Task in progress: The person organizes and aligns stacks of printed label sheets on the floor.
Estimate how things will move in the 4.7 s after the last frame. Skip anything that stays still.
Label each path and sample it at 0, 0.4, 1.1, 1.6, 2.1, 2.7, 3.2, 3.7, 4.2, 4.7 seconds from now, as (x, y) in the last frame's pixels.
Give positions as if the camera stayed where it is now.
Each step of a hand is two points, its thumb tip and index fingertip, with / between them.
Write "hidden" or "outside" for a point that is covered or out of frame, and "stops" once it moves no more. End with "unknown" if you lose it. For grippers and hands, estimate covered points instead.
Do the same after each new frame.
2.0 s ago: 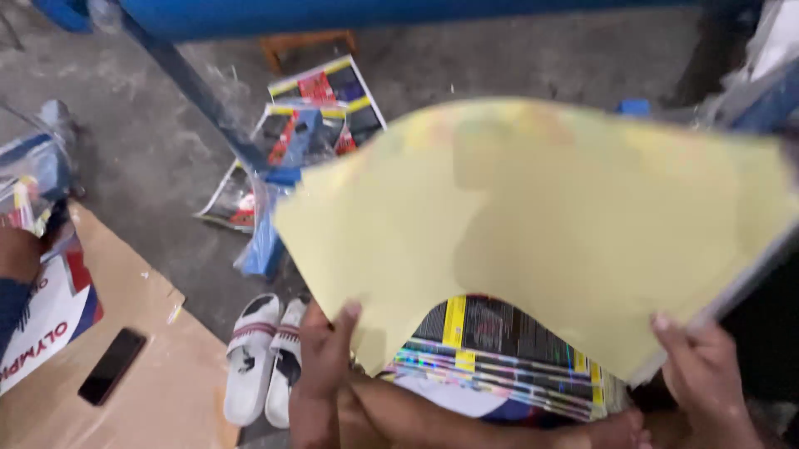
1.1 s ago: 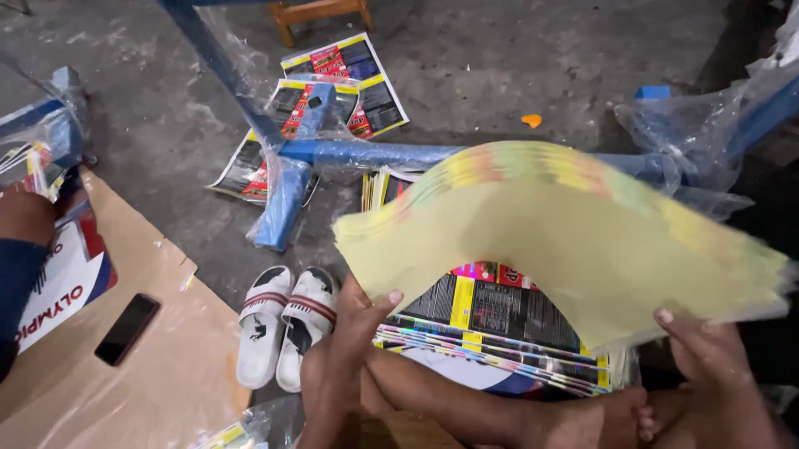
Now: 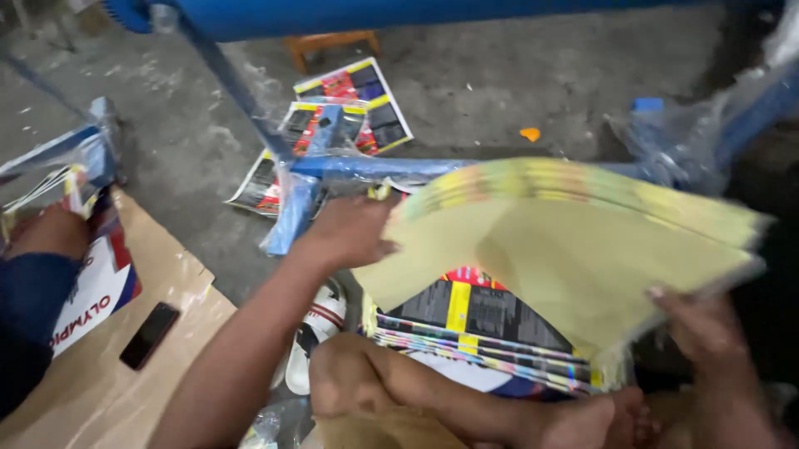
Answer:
stack of yellow-backed label sheets: (549, 239) (549, 209) (472, 245) (468, 249) (465, 232) (476, 240) (481, 232) (465, 239) (475, 274) (471, 271)
left hand: (395, 256)/(392, 210) (367, 267)/(367, 246) (415, 339)/(411, 327) (446, 326)/(425, 303) (441, 296)/(395, 289) (423, 321)/(406, 304) (411, 302)/(399, 305) (388, 273)/(404, 301) (395, 256)/(408, 273) (384, 223)/(393, 233)
right hand: (654, 293)/(667, 252) (653, 182)/(659, 160) (548, 330)/(535, 326) (541, 307)/(531, 289) (497, 292)/(523, 267) (547, 311)/(568, 270) (548, 306)/(552, 271) (551, 254)/(546, 265) (534, 245)/(541, 244) (517, 223)/(515, 221)

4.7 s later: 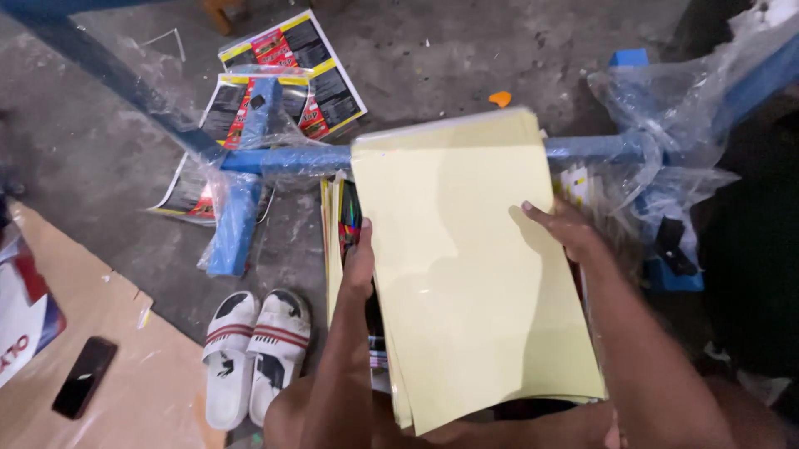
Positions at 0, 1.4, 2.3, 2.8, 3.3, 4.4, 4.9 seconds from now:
stack of yellow-backed label sheets: (472, 268) (472, 242) (412, 143) (498, 215) (518, 199) (521, 218) (527, 198)
left hand: (365, 220)/(378, 227) (406, 193)/(402, 186) (361, 232)/(361, 220) (393, 284)/(380, 265) (384, 281)/(381, 261) (396, 250)/(392, 224) (380, 237)/(358, 199)
right hand: (523, 209)/(521, 203) (521, 157)/(543, 153) (608, 239)/(623, 229) (579, 289)/(610, 253) (584, 277)/(612, 253) (602, 266)/(622, 234) (631, 240)/(659, 195)

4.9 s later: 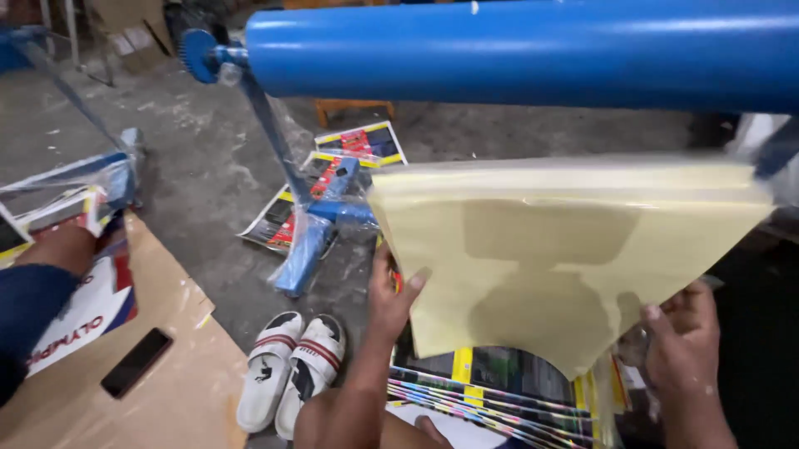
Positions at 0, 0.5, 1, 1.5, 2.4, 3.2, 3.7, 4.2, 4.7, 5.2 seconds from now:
stack of yellow-backed label sheets: (549, 262) (548, 255) (558, 239) (598, 227) (465, 319) (516, 264) (521, 276) (511, 282) stops
left hand: (429, 279)/(409, 249) (436, 228)/(399, 197) (430, 228)/(415, 211) (503, 197)/(457, 127) (395, 305)/(377, 303) (380, 319)/(371, 295) (361, 298)/(332, 255) (400, 304)/(389, 246) (412, 308)/(383, 241) (400, 302)/(380, 242)
right hand: (634, 306)/(651, 273) (637, 251)/(654, 218) (646, 257)/(650, 240) (625, 335)/(623, 306) (544, 310)/(559, 310) (613, 331)/(630, 299) (650, 305)/(677, 262) (580, 309)/(590, 229) (574, 311)/(589, 236) (603, 269)/(659, 195)

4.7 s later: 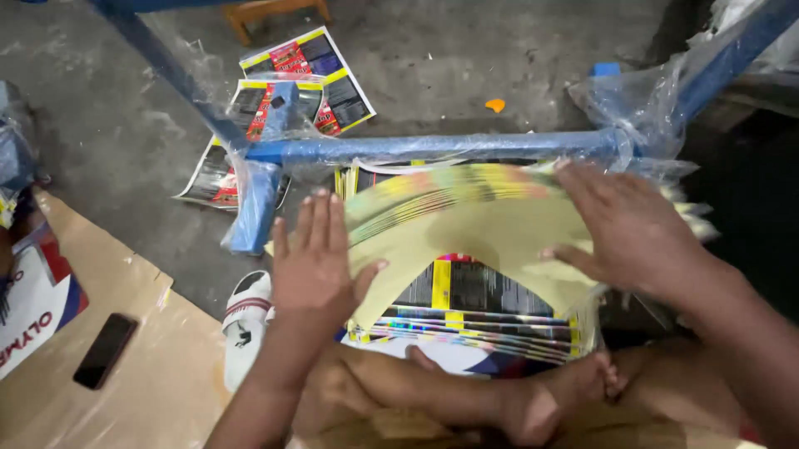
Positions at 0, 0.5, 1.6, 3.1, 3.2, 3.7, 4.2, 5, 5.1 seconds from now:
stack of yellow-backed label sheets: (481, 224) (484, 227) (497, 241) (485, 238) (478, 248) (426, 244) outside outside outside
left hand: (376, 275)/(327, 205) (362, 268)/(325, 205) (330, 300)/(306, 254) (346, 307)/(341, 292) (348, 313)/(339, 294) (349, 319)/(357, 306) outside outside outside
right hand: (556, 252)/(570, 164) (588, 203)/(656, 104) (624, 258)/(637, 223) (582, 282)/(592, 258) (579, 288)/(588, 257) (573, 302)/(584, 282) outside outside outside

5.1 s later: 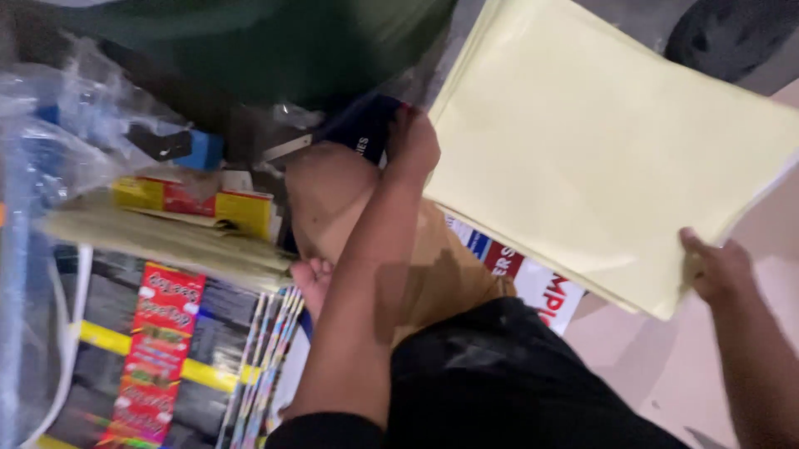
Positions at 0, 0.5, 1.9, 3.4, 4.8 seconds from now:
stack of yellow-backed label sheets: (605, 150) (583, 154) (567, 140) (544, 125) (571, 131)
left hand: (442, 165)/(425, 123) (434, 168)/(419, 112) (446, 169)/(421, 123) (445, 156)/(474, 112) (438, 156)/(456, 108)
right hand: (678, 242)/(693, 269) (674, 230)/(711, 231) (531, 40)/(543, 6) (694, 99)/(713, 68) (612, 284)/(670, 242)

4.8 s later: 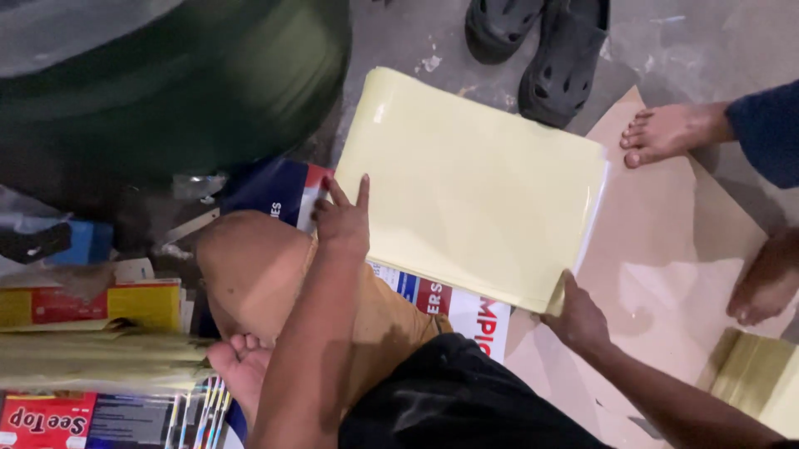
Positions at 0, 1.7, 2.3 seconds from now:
stack of yellow-backed label sheets: (472, 190) (336, 285) hidden
left hand: (355, 223)/(364, 176) outside outside
right hand: (538, 320)/(575, 271) (251, 305)/(224, 276) (185, 362)/(118, 342)

